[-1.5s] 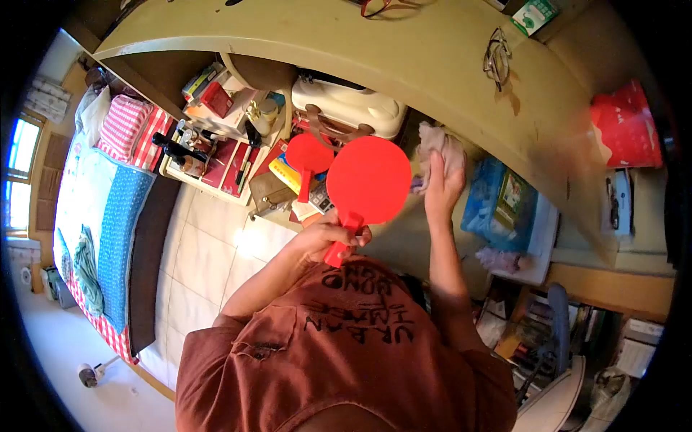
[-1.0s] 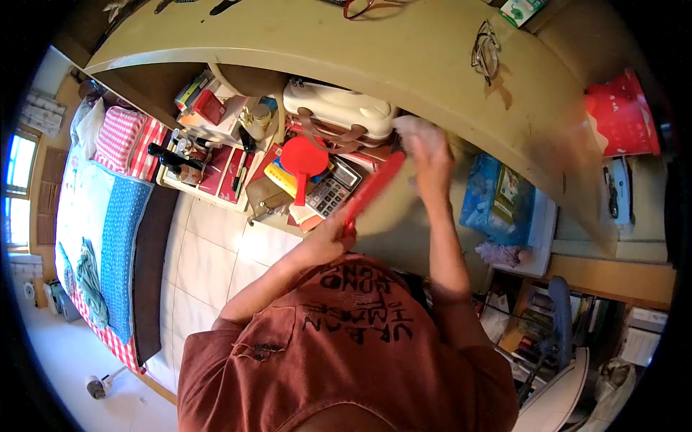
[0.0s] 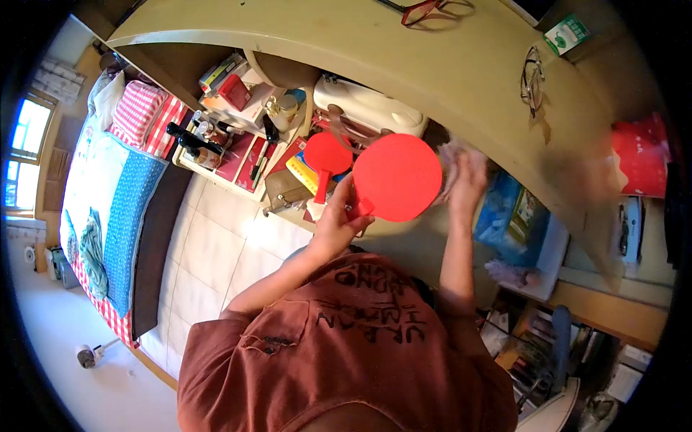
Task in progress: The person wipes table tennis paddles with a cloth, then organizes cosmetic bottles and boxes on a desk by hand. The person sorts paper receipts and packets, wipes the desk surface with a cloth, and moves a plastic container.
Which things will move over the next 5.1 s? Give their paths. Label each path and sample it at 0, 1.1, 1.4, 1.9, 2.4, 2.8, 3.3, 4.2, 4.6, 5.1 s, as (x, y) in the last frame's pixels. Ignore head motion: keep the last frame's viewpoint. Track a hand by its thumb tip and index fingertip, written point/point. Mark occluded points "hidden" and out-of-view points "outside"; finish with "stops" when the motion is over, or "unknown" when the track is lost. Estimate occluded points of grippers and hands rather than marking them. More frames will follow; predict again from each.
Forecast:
red table tennis paddle: (394, 179) (346, 155) (336, 158) (343, 157) (371, 168) (398, 184) (424, 193) (427, 200) stops
pinkish-grey wiping cloth: (452, 167) (376, 204) (389, 190) (356, 224) (418, 212) (412, 202) stops
stack of small medicine boxes: (220, 75) (220, 75) (220, 75) (220, 75) (220, 75) (220, 75) (220, 75) (220, 75) (220, 75) (228, 90)
left hand: (370, 213)/(353, 169) (349, 163)/(363, 162) (328, 161)/(352, 159) (336, 167)/(372, 180) (366, 176)/(383, 176) (398, 195)/(408, 198) (366, 231)/(370, 225) (209, 193)/(217, 188) (182, 128)/(187, 123) (232, 81)/(231, 59)
right hand: (461, 157)/(460, 144) (363, 219)/(376, 185) (377, 212)/(394, 178) (359, 239)/(364, 214) (421, 222)/(429, 201) (391, 230)/(393, 221) (415, 223)/(418, 215) (285, 208)/(287, 187) (298, 185)/(295, 177) (281, 182)/(281, 176)

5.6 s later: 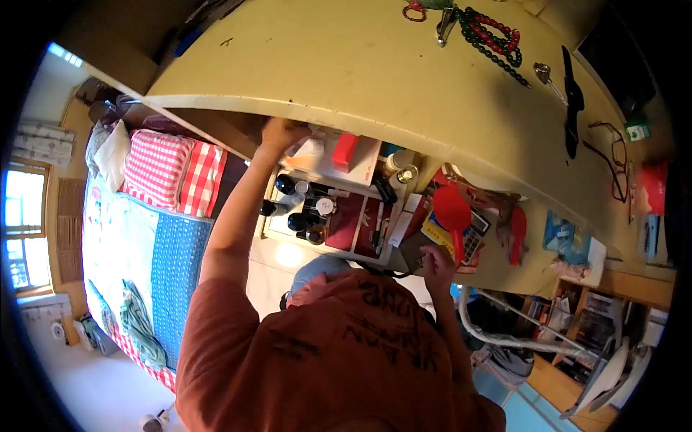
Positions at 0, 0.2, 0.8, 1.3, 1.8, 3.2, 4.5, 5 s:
stack of small medicine boxes: (306, 138) (327, 156) (368, 218) (363, 222) (355, 225) stops
white paper packets: hidden hidden (302, 140) (302, 140) (298, 146) (395, 229) hidden hidden
frosted bottle with gold pump: (405, 176) (405, 176) (405, 176) (405, 176) (405, 176) (405, 176) (403, 177) (399, 149)
left hand: (309, 142)/(299, 113) (317, 190)/(299, 127) (368, 245)/(353, 204) (366, 251)/(352, 218) (311, 259)/(303, 236) (341, 206)/(337, 180) (247, 209)/(241, 195) (266, 208)/(264, 192)
right hand: (429, 254)/(426, 250) (422, 245)/(417, 241) (420, 233)/(415, 229) (308, 149)/(300, 142) (298, 146)/(299, 146) (405, 235)/(405, 232) (398, 181)/(404, 168) (404, 151)/(409, 133)

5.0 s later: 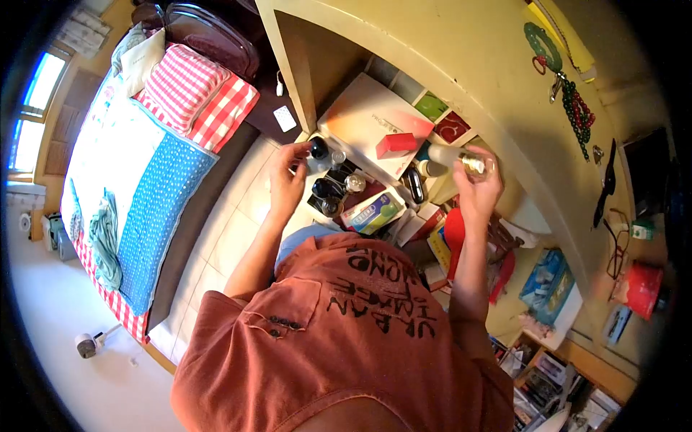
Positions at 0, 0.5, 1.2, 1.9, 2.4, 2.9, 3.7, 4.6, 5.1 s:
frosted bottle with gold pump: (458, 160) (364, 128) (363, 142) (366, 68) stops
tall black bottle with round cap: (299, 165) (299, 165) (299, 165) (299, 165) (299, 165) (299, 165) (356, 91) (346, 85) (350, 83)
left hand: (303, 163)/(309, 146) (362, 160)/(353, 119) (360, 175)/(352, 143) (335, 198)/(335, 181) (318, 202)/(319, 185) (303, 173)/(283, 142) (360, 106)/(351, 85) (362, 92)/(341, 67) (320, 140)/(330, 128)
right hand: (460, 164)/(470, 150) (373, 134)/(374, 113) (382, 136)/(391, 106) (363, 67)/(373, 66) (362, 69)/(370, 62) (395, 93)/(398, 79) (397, 200)/(392, 194) (384, 196)/(378, 191) (360, 188)/(358, 172)

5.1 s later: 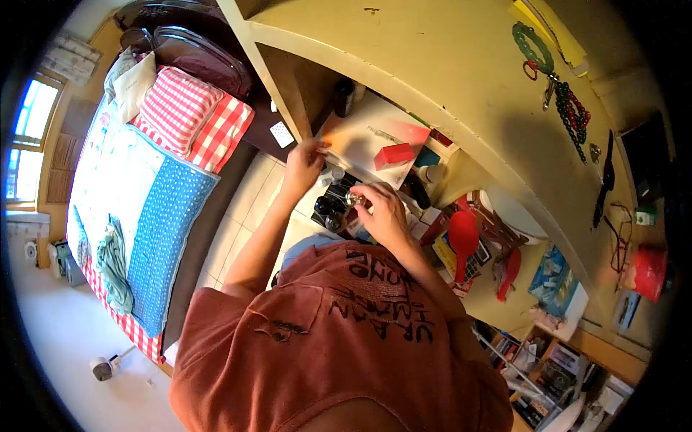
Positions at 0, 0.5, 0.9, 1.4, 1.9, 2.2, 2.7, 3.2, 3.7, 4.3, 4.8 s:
amber bottle with black cap: (333, 221) (333, 221) (333, 221) (333, 221) (333, 221) (333, 221) (333, 222) (333, 222) (379, 157) (376, 102) (375, 100)
left hand: (317, 158)/(326, 146) (311, 220)/(311, 198) (315, 220)/(315, 198) (317, 221)/(317, 201) (313, 219)/(310, 201) (313, 224)/(311, 201) (315, 221)/(310, 197) (315, 221)/(312, 202) (316, 217)/(313, 199) (310, 207)/(313, 180) (321, 225)/(319, 192)
right hand: (360, 205)/(357, 189) (355, 212)/(353, 183) (354, 208)/(353, 188) (350, 209)/(352, 181) (337, 183)/(333, 155) (338, 185)/(330, 165) (330, 230)/(331, 216) (337, 226)/(337, 226) (397, 161)/(400, 143) (381, 94)/(391, 88) (378, 92)/(387, 85)

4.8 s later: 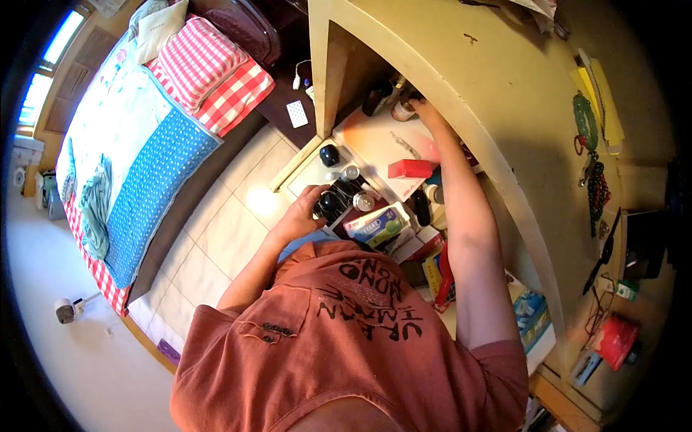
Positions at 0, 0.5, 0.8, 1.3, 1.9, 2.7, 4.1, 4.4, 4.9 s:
tall black bottle with round cap: (328, 201) (327, 203) (326, 199) (340, 188) (381, 124) (363, 115) stops
left hand: (323, 221)/(329, 187) (329, 219)/(328, 188) (329, 212)/(328, 192) (334, 212)/(333, 182) (351, 172)/(344, 137) (359, 135)/(359, 121) (330, 200)/(329, 186) (331, 197)/(330, 179) (351, 184)/(353, 164)
right hand: (411, 101)/(421, 96) (352, 170)/(346, 155) (334, 212)/(326, 185) (333, 214)/(347, 180) (367, 136)/(382, 129) (347, 115)/(365, 117) (361, 216)/(371, 183) (356, 214)/(367, 183) (379, 214)/(381, 191)

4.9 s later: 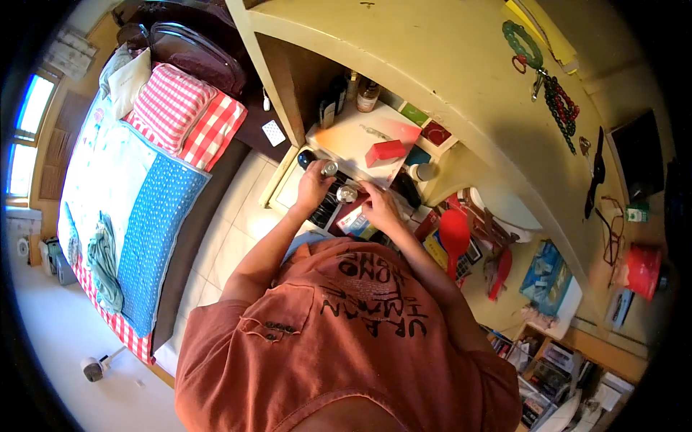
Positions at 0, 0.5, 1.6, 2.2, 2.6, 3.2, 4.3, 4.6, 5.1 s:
slim clear bottle with silver cap: (329, 170) (326, 162) (379, 111) (381, 109) (381, 109) (381, 109) hidden hidden hidden
dark glossy bottle: (407, 189) (407, 189) (407, 189) (407, 189) (407, 186) (416, 191) (354, 104) stops
glass bottle with shiny metal cap: (347, 194) (347, 194) (347, 194) (347, 195) (347, 196) (347, 196) (349, 197) (349, 197) (345, 177)
left hand: (332, 181)/(329, 162) (333, 173)/(326, 159) (324, 203)/(326, 189) (344, 209)/(341, 177) (346, 208)/(350, 184) (346, 205)/(349, 184) (344, 207)/(348, 185) (345, 206)/(348, 185) (343, 187)/(343, 165)
right hand: (366, 203)/(362, 181) (363, 191)/(363, 175) (388, 104)/(391, 97) (408, 123)/(410, 119) (411, 189)/(417, 184) (415, 200)/(419, 193) (350, 113)/(360, 89) (349, 117)/(358, 93) (371, 124)/(372, 112)

